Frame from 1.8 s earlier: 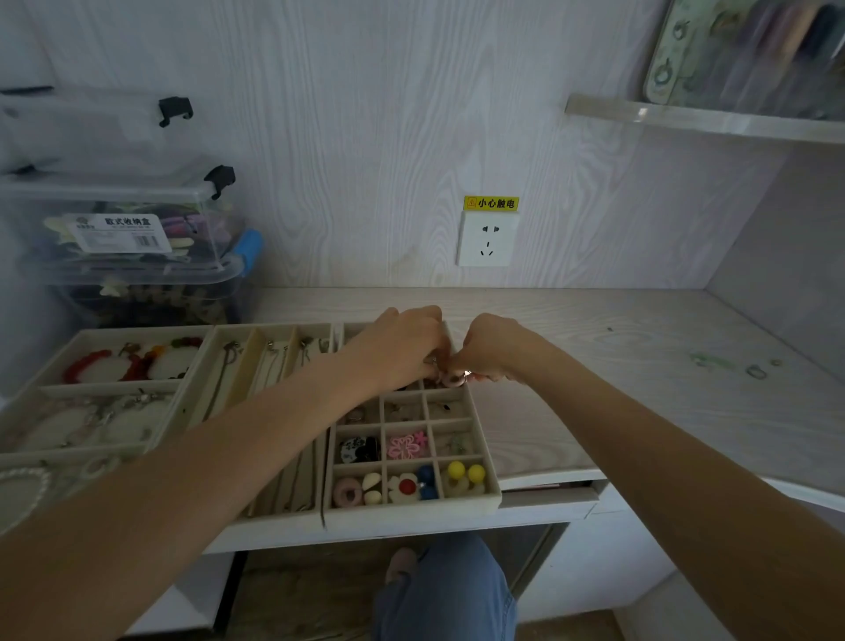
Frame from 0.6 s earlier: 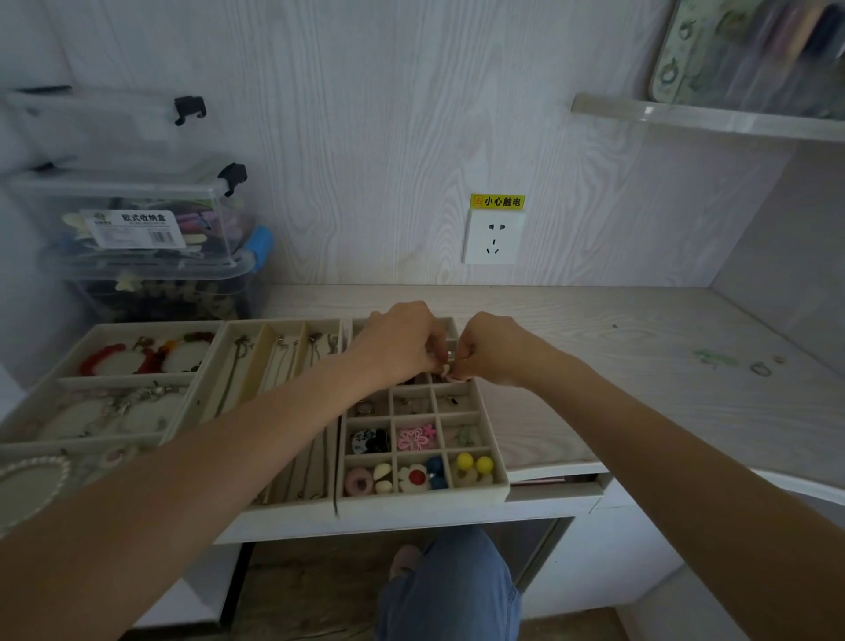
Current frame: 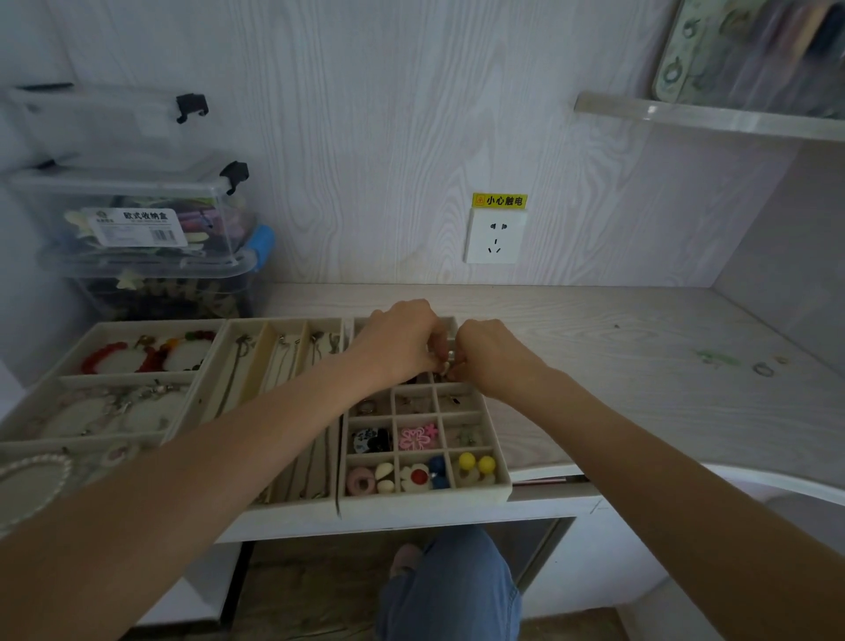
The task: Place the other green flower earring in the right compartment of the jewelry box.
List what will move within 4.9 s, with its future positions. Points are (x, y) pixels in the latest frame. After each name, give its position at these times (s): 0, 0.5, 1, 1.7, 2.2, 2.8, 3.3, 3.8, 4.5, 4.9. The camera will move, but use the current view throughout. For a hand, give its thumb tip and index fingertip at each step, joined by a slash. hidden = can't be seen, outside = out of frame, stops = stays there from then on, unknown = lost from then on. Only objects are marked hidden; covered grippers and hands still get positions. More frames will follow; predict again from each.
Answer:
left hand: (448, 362)/(436, 357) (450, 361)/(446, 352) (453, 362)/(449, 354) (457, 370)/(460, 358) (457, 362)/(458, 356) (451, 373)/(459, 366) (456, 373)/(458, 365) (456, 372)/(436, 367) (457, 373)/(461, 365) (458, 372)/(463, 360)
right hand: (449, 364)/(454, 356) (457, 360)/(459, 353) (462, 351)/(453, 354) (461, 352)/(460, 355) (463, 350)/(463, 348) (460, 356)/(465, 357) (458, 358)/(460, 361) (455, 356)/(444, 343) (462, 365)/(470, 365) (454, 361)/(464, 366)

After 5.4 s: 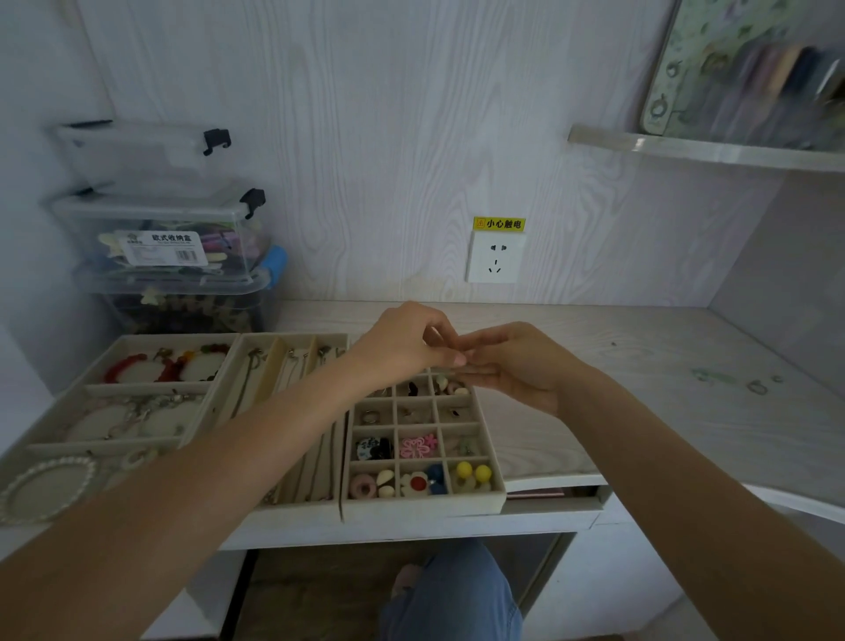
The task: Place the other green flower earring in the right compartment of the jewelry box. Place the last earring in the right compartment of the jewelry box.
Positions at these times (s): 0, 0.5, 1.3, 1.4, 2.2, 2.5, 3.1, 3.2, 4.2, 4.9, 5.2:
green flower earring: (713, 377) (713, 377) (713, 377) (713, 377) (713, 377) (713, 377) (713, 377) (713, 377) (705, 379) (634, 344) (518, 382)
tiny silver earring: (463, 354) (454, 355) (456, 386) (458, 401) (456, 424) (457, 423) hidden hidden hidden hidden hidden
left hand: (469, 360)/(463, 349) (459, 360)/(455, 343) (455, 388)/(445, 374) (457, 405)/(448, 388) (454, 436)/(435, 439) (459, 432)/(443, 435) (505, 393)/(507, 393) (548, 382)/(550, 381) (696, 383)/(700, 396) (625, 351)/(624, 344) (499, 387)/(506, 373)
right hand: (462, 362)/(442, 349) (451, 350)/(449, 343) (459, 395)/(454, 389) (465, 409)/(461, 402) (459, 436)/(455, 431) (459, 427)/(462, 416) (523, 391)/(506, 389) (572, 380)/(552, 367) (727, 372)/(721, 369) (646, 343)/(651, 346) (535, 382)/(530, 382)

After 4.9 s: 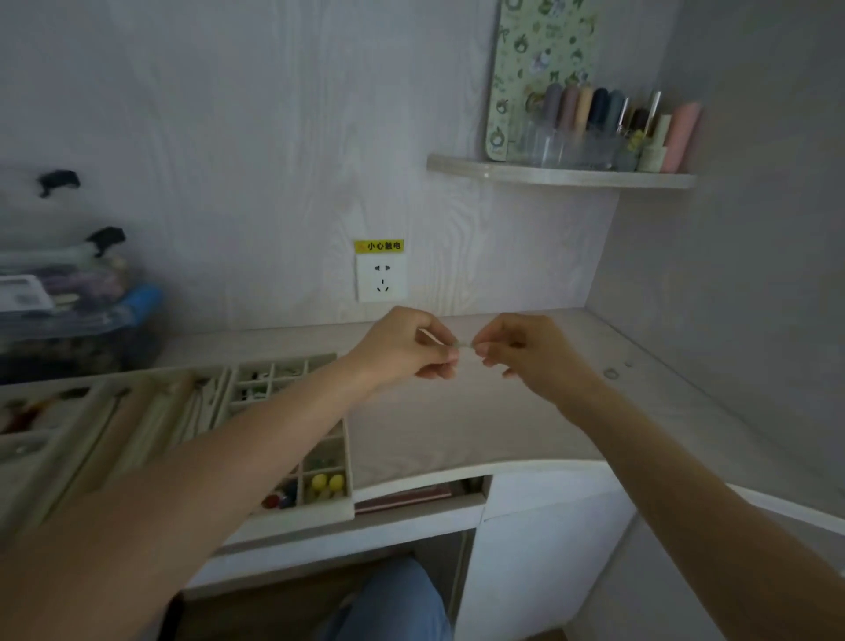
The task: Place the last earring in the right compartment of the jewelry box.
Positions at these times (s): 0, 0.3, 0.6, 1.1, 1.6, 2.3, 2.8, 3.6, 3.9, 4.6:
green flower earring: (465, 348) (358, 395) (319, 439) (323, 457) stops
silver hoop earring: (611, 374) (611, 374) (611, 374) (611, 374) (611, 374) (611, 374) (611, 374) (611, 374) (604, 372) (554, 362)
left hand: (457, 355)/(456, 349) (338, 400)/(345, 387) (313, 437)/(301, 437) (322, 451)/(303, 451) (307, 439)/(304, 437) (300, 427)/(317, 425) (277, 449)/(315, 443) (539, 391)/(541, 358) (582, 379)/(592, 360) (557, 366)/(547, 346)
right hand: (476, 346)/(475, 348) (375, 392)/(373, 393) (335, 429)/(338, 428) (334, 443)/(328, 445) (334, 443)/(335, 435) (339, 442)/(324, 458) (334, 446)/(335, 442) (583, 392)/(601, 363) (607, 381)/(611, 355) (554, 369)/(558, 354)

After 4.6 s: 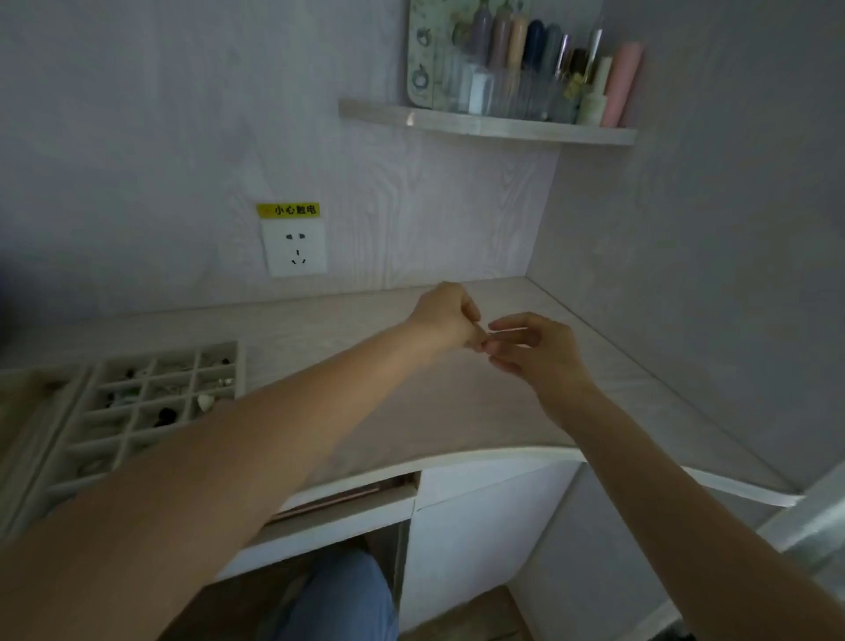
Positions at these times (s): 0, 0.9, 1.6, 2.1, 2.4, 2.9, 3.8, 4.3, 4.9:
silver hoop earring: (485, 340) (56, 419) (67, 436) (56, 440) (77, 429) (103, 425) (102, 438) hidden hidden
left hand: (488, 344)/(478, 322) (20, 411)/(67, 401) (42, 438)/(80, 419) (58, 443)/(63, 433) (71, 441)/(82, 428) (98, 458)/(104, 446) (88, 451)/(110, 440) (97, 439)/(100, 439) (337, 349)/(335, 352)
right hand: (485, 348)/(489, 331) (90, 438)/(83, 439) (97, 440)/(86, 447) (82, 430)/(82, 430) (115, 439)/(103, 420) (122, 446)/(111, 436) (139, 438)/(118, 418) (134, 436)/(113, 417) (386, 350)/(385, 332)

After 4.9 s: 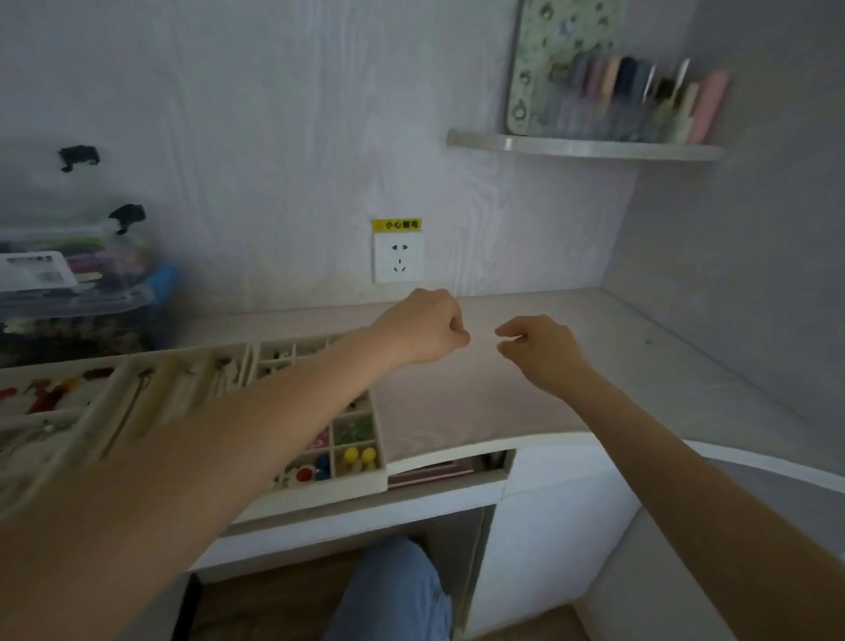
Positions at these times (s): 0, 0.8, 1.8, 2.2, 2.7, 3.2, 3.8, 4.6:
small black and silver earring: (648, 341) (657, 341) (615, 332) (491, 317) (333, 317) (341, 321) (344, 329) (340, 388)
left hand: (466, 334)/(460, 338) (651, 344)/(658, 337) (595, 343)/(609, 333) (488, 319)/(486, 319) (335, 323)/(347, 315) (305, 337)/(325, 322) (316, 360)/(322, 337) (314, 356)/(318, 326)
right hand: (501, 339)/(496, 326) (661, 344)/(657, 335) (616, 333)/(609, 336) (492, 317)/(487, 315) (344, 317)/(335, 313) (352, 326)/(344, 324) (357, 329)/(342, 331) (344, 391)/(341, 383)

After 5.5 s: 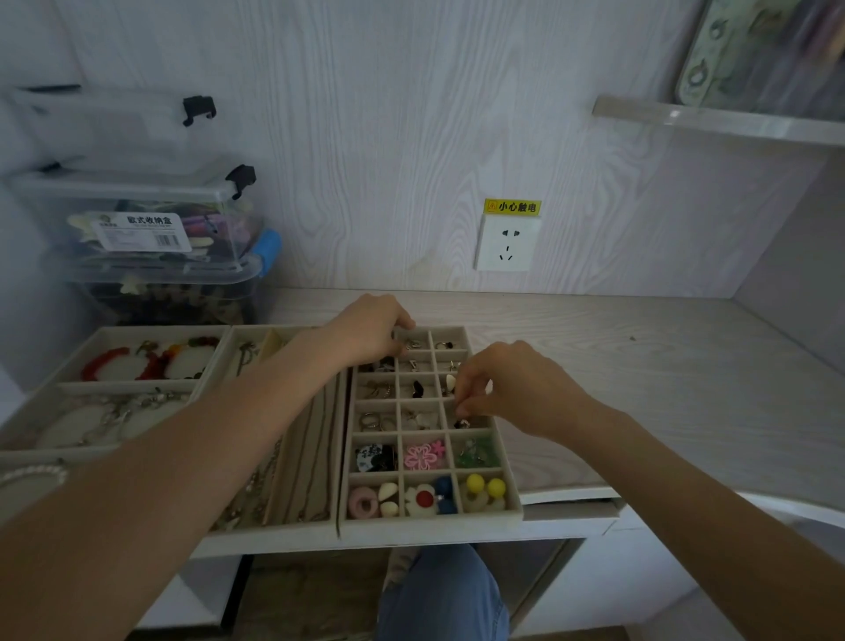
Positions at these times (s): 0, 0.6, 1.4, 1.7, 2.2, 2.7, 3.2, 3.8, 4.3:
left hand: (406, 347)/(412, 315) (406, 340)/(413, 315) (443, 419)/(459, 367) (443, 418)/(460, 364) (439, 406)/(462, 364) (432, 392)/(468, 398) (428, 401)/(471, 410) (423, 400)/(467, 401) (423, 402)/(472, 403)
right hand: (451, 410)/(451, 404) (457, 414)/(448, 414) (463, 407)/(453, 406) stops

